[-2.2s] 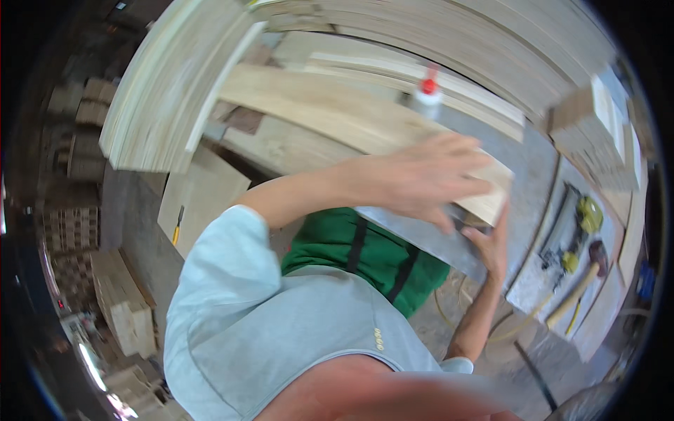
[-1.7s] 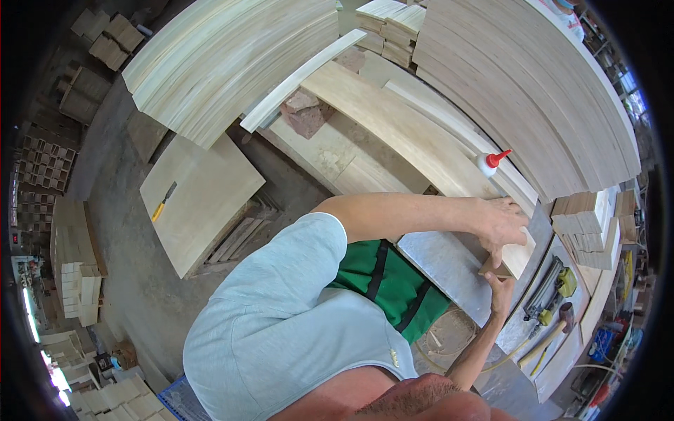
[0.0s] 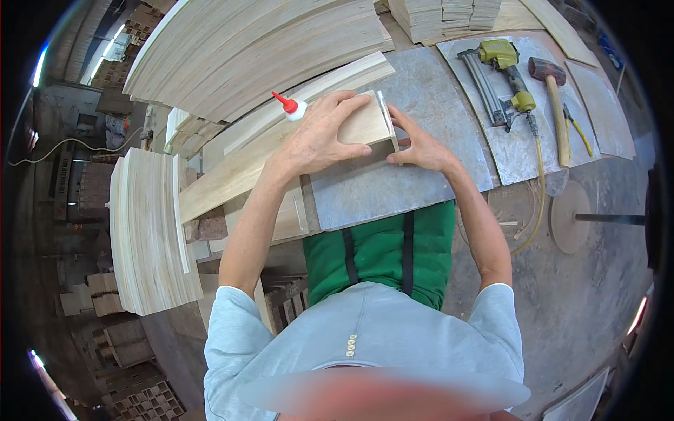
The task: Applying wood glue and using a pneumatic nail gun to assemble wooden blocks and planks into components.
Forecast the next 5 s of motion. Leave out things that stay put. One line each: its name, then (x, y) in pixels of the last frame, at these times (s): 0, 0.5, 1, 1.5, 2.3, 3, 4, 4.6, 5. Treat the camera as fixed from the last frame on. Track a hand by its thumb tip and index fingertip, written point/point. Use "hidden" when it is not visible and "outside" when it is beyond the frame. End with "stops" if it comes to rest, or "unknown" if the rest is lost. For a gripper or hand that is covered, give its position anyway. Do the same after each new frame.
small rectangular wooden board: (389, 122) (458, 73) hidden (559, 6) outside hidden (429, 111) (395, 128) (391, 128)
right hand: (388, 159)/(388, 103) (450, 110)/(447, 63) unknown

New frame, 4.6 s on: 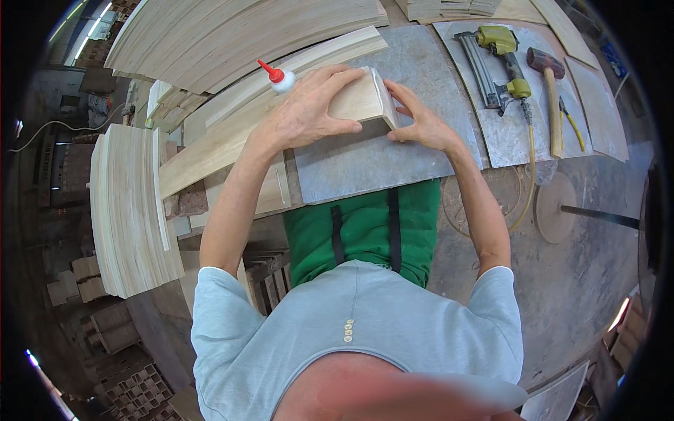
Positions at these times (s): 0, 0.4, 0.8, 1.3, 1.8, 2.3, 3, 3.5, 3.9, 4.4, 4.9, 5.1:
long wooden plank: (247, 135) (248, 133) (248, 131) (249, 130) (258, 124) (260, 124) (260, 126) (260, 124) (259, 128) (259, 128) (277, 120) (277, 120)
small rectangular wooden board: (385, 103) (381, 102) (380, 107) (379, 108) (379, 108) (378, 109) (380, 111) (381, 113) (379, 108) (378, 114) stops

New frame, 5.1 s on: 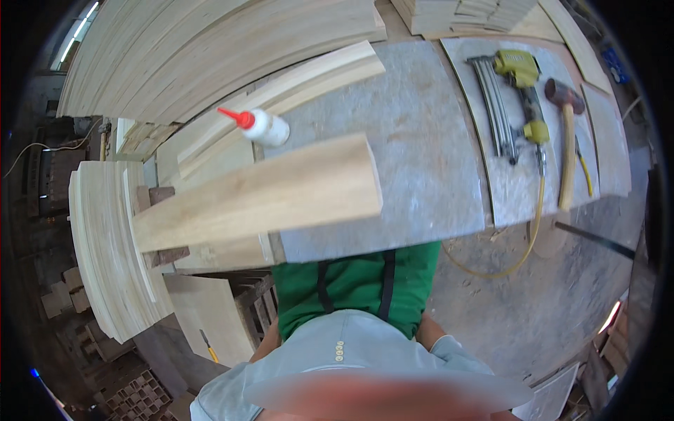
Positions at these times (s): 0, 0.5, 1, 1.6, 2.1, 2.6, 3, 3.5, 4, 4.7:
long wooden plank: (253, 197) (253, 197) (253, 197) (223, 201) (239, 199) (234, 202) stops
small rectangular wooden board: (376, 177) (376, 177) (376, 177) (370, 167) (372, 173) (375, 205) (376, 206) (371, 210) hidden hidden
green pneumatic nail gun: (512, 100) (512, 100) (512, 100) (512, 100) (512, 100) (513, 88) (521, 85) (490, 117) (459, 96) (448, 100)
left hand: (275, 306)/(275, 302) (294, 307)/(291, 301) (326, 245)/(327, 207) (349, 203)/(343, 160) (355, 213)/(349, 168) (352, 204)/(349, 165) (362, 204)/(353, 167) stops
right hand: (410, 279)/(411, 274) (450, 282)/(454, 274) (464, 233)/(463, 206) (373, 200)/(367, 124) (362, 120)/(347, 124) (516, 77)/(531, 78) (520, 71)/(526, 76) (497, 127)/(504, 106) (468, 124)/(483, 92) (463, 122)/(478, 86)

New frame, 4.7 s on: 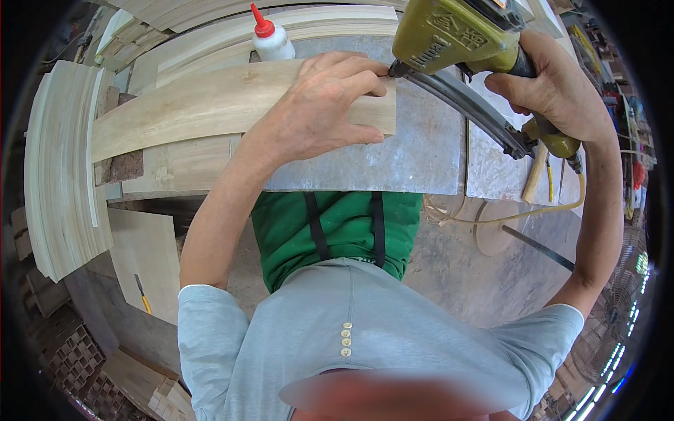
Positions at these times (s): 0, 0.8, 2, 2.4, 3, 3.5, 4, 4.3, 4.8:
long wooden plank: (230, 102) (230, 102) (233, 102) (230, 101) (230, 99) (231, 99) (232, 98) (248, 91) (288, 78)
small rectangular wooden board: hidden (371, 143) (373, 142) (374, 143) (378, 140) (378, 139) (379, 138) (381, 111) (370, 112)
green pneumatic nail gun: (476, 68) (490, 82) (487, 113) (490, 107) (489, 92) (488, 90) (522, 115) (506, 111) (492, 104)
right hand: (488, 84)/(501, 68) (507, 99)/(515, 84) (501, 137)/(500, 107) (507, 135)/(505, 104) (496, 114)/(505, 98) (495, 117)/(501, 98) (518, 118)/(521, 115) (514, 99)/(507, 105) (505, 99)/(498, 105)

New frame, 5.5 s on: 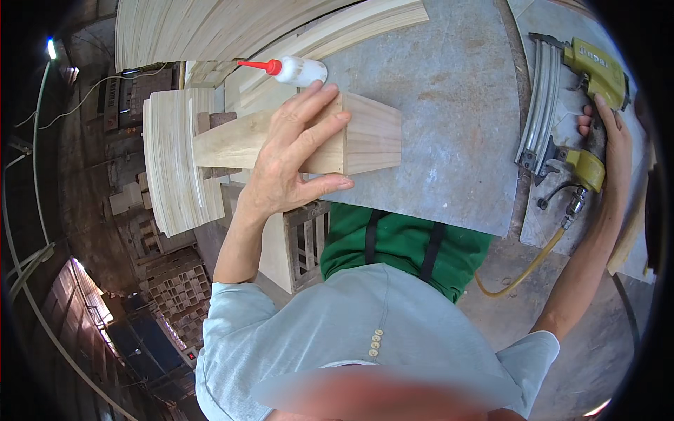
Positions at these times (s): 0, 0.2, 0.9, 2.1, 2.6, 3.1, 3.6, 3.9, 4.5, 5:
long wooden plank: (256, 139) (254, 141) (260, 131) (240, 142) (239, 139) (236, 144) (229, 150) (228, 153) (237, 152) (241, 148)
small rectangular wooden board: (373, 134) (373, 134) (379, 157) (330, 180) (323, 180) (321, 182) (322, 188) (323, 186) (338, 182) (353, 177)
green pneumatic nail gun: (576, 111) (577, 110) (581, 98) (563, 108) (563, 108) (563, 108) (563, 108) (563, 108) (563, 108) (568, 115)
left hand: (353, 184)/(347, 113) (356, 187)/(345, 110) (282, 178)/(283, 169) (258, 151)/(271, 138) (263, 141)/(275, 128) (263, 146)/(274, 131) (260, 146)/(271, 131) (265, 151)/(275, 138) (289, 183)/(275, 167) (338, 164)/(327, 105)
right hand: (596, 96)/(589, 106) (597, 97)/(590, 107) (603, 90)/(596, 99) (365, 84)/(375, 72) (380, 76)/(383, 64) (379, 78)/(384, 67) (367, 85)/(373, 73) (379, 76)/(386, 65) (611, 118)/(619, 131) (599, 95)/(600, 99)

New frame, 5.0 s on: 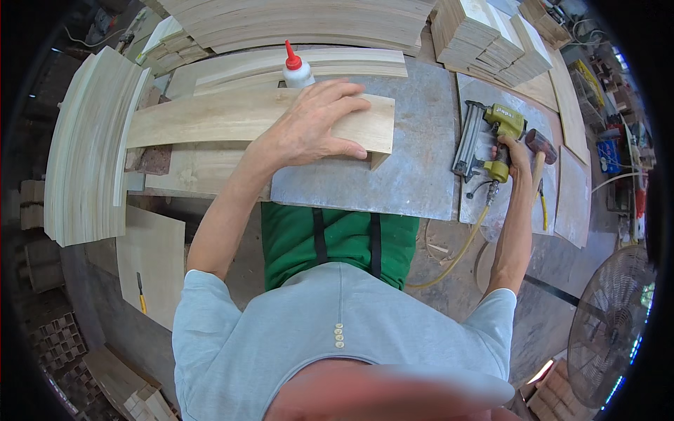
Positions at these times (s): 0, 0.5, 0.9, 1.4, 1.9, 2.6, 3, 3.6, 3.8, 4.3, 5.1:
long wooden plank: (251, 116) (244, 117) (241, 118) (243, 117) (246, 117) (257, 114) (252, 114) (266, 114) (273, 113) (281, 50) (118, 180)
small rectangular wooden board: (378, 160) (373, 159) (369, 161) (370, 160) (372, 160) (372, 158) (373, 158) (378, 160) (373, 160) (304, 105) hidden
green pneumatic nail gun: (492, 140) (479, 110) (407, 102) (419, 99) (433, 96) (495, 154) (494, 161) (482, 163) stops
left hand: (359, 151)/(364, 104) (366, 150)/(366, 109) (369, 149)/(369, 111) (369, 151)/(370, 111) (368, 151)/(370, 111) (332, 180)/(331, 165) (262, 132)/(268, 126) (257, 134)/(260, 126) (251, 135)/(252, 123) (115, 61)/(128, 37) (83, 138)/(93, 96)
right hand: (499, 135)/(499, 138) (517, 120)/(514, 123) (473, 136)/(479, 133) (467, 132)/(473, 127) (469, 126)/(474, 119) (512, 137)/(507, 146) (508, 150)/(500, 157) (485, 133)/(485, 129) (446, 142)/(447, 134) (475, 138)/(466, 130) (261, 188)/(250, 145)

